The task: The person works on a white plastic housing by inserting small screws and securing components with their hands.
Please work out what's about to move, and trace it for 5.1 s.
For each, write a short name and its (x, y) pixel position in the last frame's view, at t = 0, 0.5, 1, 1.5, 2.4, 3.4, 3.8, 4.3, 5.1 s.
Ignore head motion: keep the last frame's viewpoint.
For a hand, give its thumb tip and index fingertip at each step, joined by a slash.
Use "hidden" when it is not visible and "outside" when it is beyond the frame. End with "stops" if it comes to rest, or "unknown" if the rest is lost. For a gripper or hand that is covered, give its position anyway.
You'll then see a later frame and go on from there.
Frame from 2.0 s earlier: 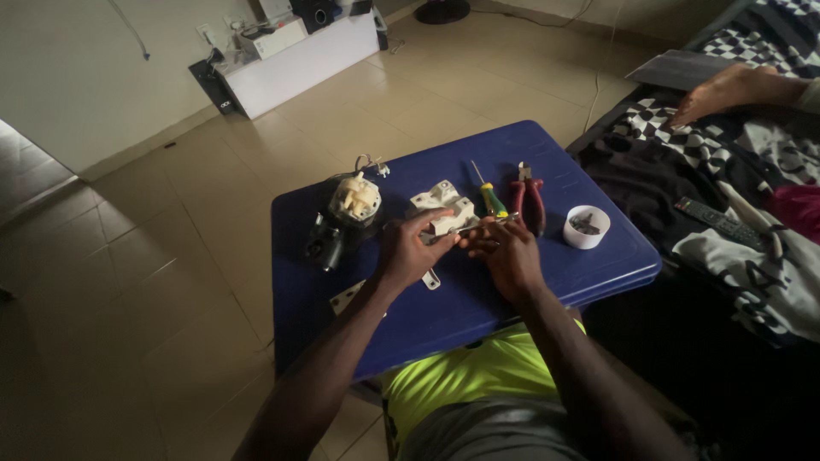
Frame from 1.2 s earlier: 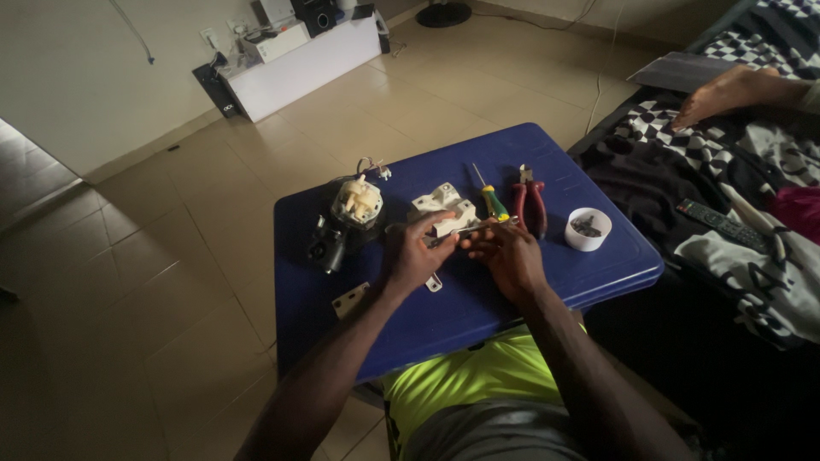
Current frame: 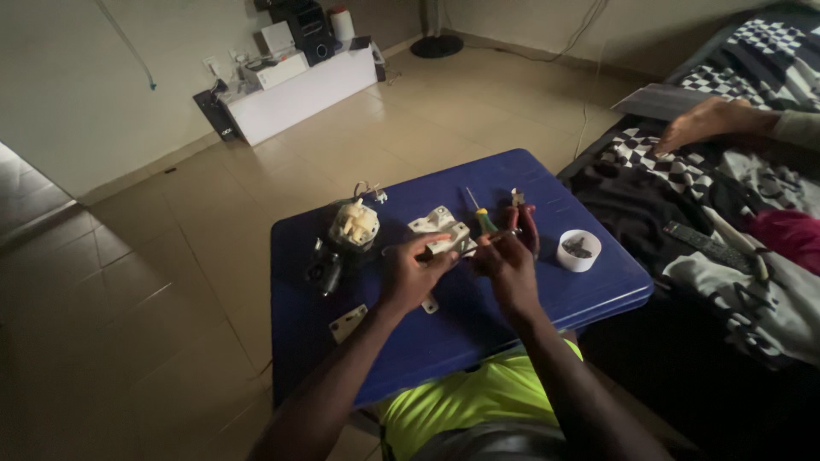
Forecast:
small silver wrench: (479, 247) (479, 245) (477, 246) (477, 246) (474, 247) (457, 243) (439, 239) (474, 248) (473, 246)
right hand: (483, 240)/(480, 245) (490, 243)/(483, 241) (490, 244)/(483, 241) (492, 243)/(482, 241) (489, 244)/(477, 243) (463, 241)/(466, 232) (452, 263)/(444, 246) (485, 244)/(483, 242) (481, 237)/(475, 238)

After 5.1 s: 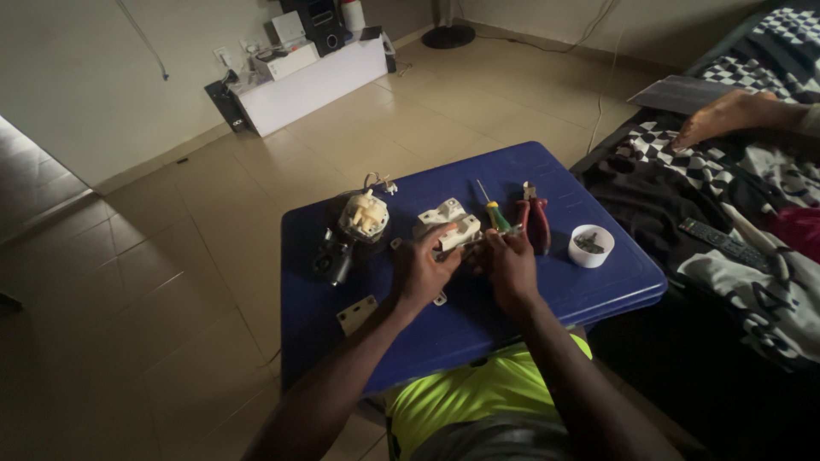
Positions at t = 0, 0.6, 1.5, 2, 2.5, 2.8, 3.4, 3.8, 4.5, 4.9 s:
small silver wrench: (482, 241) (437, 237) (477, 245) (477, 244) (459, 232) (439, 239) (478, 246) stops
left hand: (462, 249)/(454, 223) (442, 252)/(435, 229) (457, 251)/(451, 224) (455, 254)/(448, 228) (452, 252)/(445, 230) (448, 254)/(444, 237) (457, 254)/(449, 226) stops
right hand: (491, 232)/(484, 232) (447, 251)/(446, 240) (490, 240)/(476, 242) (489, 237)/(474, 242) (461, 235)/(463, 226) (448, 251)/(444, 240) (489, 237)/(476, 243) stops

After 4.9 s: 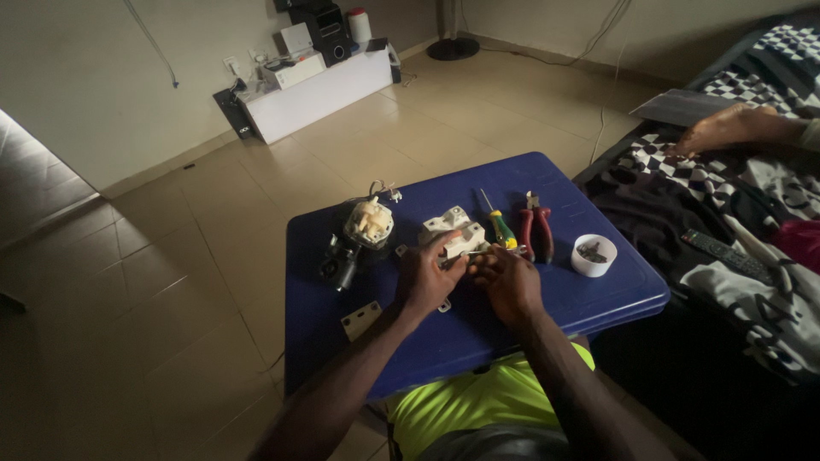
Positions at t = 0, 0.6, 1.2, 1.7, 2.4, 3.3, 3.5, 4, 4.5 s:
small silver wrench: (487, 254) (452, 244) (486, 252) (488, 252) (469, 241) (487, 253) (488, 254) (489, 253) (474, 237)
left hand: (464, 259)/(457, 233) (445, 261)/(450, 239) (470, 256)/(463, 229) (470, 256)/(461, 229) (445, 260)/(454, 235) (469, 261)/(463, 232) (469, 259)/(462, 233) (470, 255)/(461, 229) (448, 256)/(455, 233)
right hand: (498, 248)/(487, 247) (457, 247)/(459, 239) (504, 242)/(502, 224) (507, 244)/(494, 247) (473, 240)/(477, 234) (502, 240)/(498, 244) (503, 243)/(496, 250) (504, 243)/(493, 252) (478, 235)/(478, 232)

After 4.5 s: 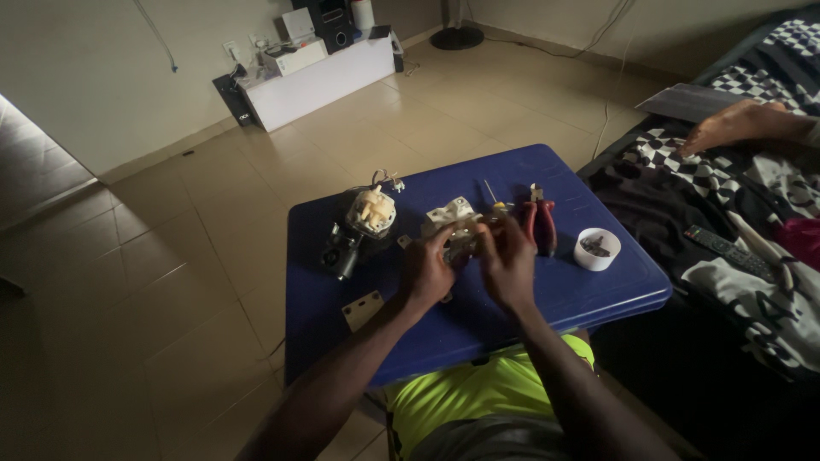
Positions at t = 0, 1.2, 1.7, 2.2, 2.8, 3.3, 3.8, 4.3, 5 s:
small silver wrench: (475, 228) (489, 246) (487, 244) (449, 235) (484, 238) (482, 244) (466, 230) (460, 231) (484, 243)
left hand: (449, 247)/(456, 224) (468, 250)/(461, 223) (467, 249)/(459, 223) (442, 239)/(451, 230) (469, 248)/(463, 220) (467, 249)/(460, 222) (454, 250)/(454, 227) (467, 256)/(460, 227) (468, 248)/(463, 218)
right hand: (480, 226)/(479, 223) (505, 239)/(493, 242) (505, 239)/(495, 238) (454, 240)/(455, 235) (497, 225)/(491, 233) (502, 236)/(494, 239) (466, 234)/(469, 222) (475, 245)/(468, 234) (499, 241)/(488, 241)

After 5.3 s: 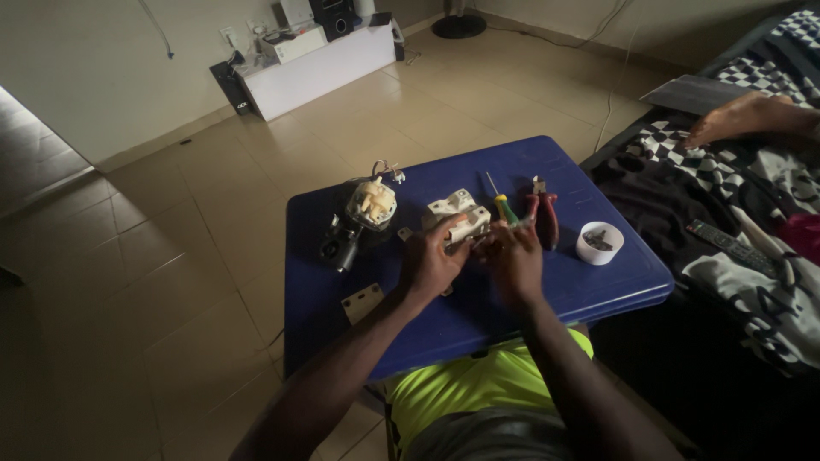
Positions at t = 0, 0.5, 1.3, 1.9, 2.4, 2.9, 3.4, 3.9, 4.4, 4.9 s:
small silver wrench: (487, 233) (462, 228) (487, 237) (487, 235) (444, 236) (486, 232) (487, 238) (486, 239) (459, 228) (467, 225)
left hand: (470, 244)/(464, 216) (453, 245)/(459, 223) (469, 243)/(462, 216) (471, 243)/(463, 214) (449, 233)/(456, 225) (471, 245)/(463, 215) (470, 244)/(464, 215) (467, 244)/(461, 214) (464, 240)/(459, 217) (474, 246)/(463, 220)
right hand: (499, 227)/(496, 224) (465, 230)/(470, 226) (504, 231)/(495, 238) (501, 228)/(495, 229) (460, 246)/(452, 233) (501, 217)/(490, 223) (505, 234)/(493, 233) (502, 235)/(490, 236) (465, 231)/(465, 225) (472, 232)/(472, 233)

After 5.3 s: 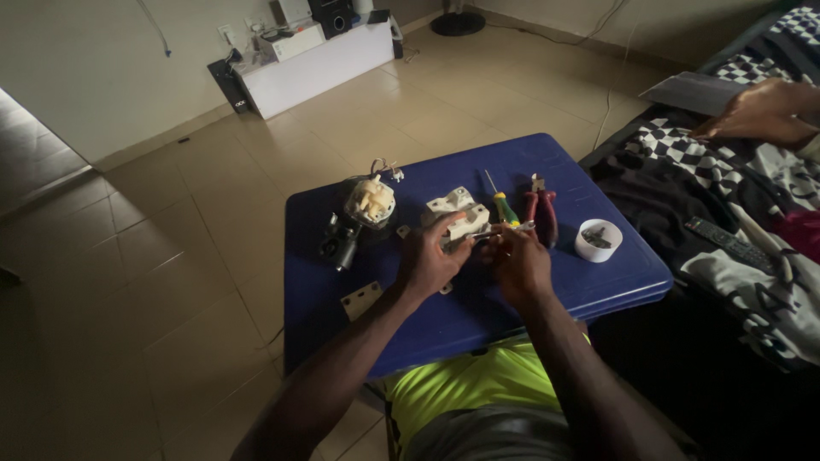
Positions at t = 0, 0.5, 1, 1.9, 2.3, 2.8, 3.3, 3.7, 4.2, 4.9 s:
small silver wrench: (489, 233) (485, 228) (446, 231) (486, 235) (485, 227) (451, 230) (494, 232) (492, 236) (468, 226) (504, 231)
left hand: (470, 242)/(465, 212) (470, 242)/(465, 209) (456, 238)/(458, 220) (468, 241)/(464, 215) (470, 242)/(462, 215) (452, 236)/(455, 210) (473, 245)/(466, 214) (473, 242)/(467, 213) stops
right hand: (506, 230)/(503, 226) (498, 220)/(491, 220) (460, 246)/(451, 235) (504, 229)/(493, 233) (496, 222)/(492, 226) (462, 250)/(455, 230) (506, 225)/(499, 222) (505, 233)/(492, 233) (476, 233)/(477, 227) (511, 223)/(502, 231)

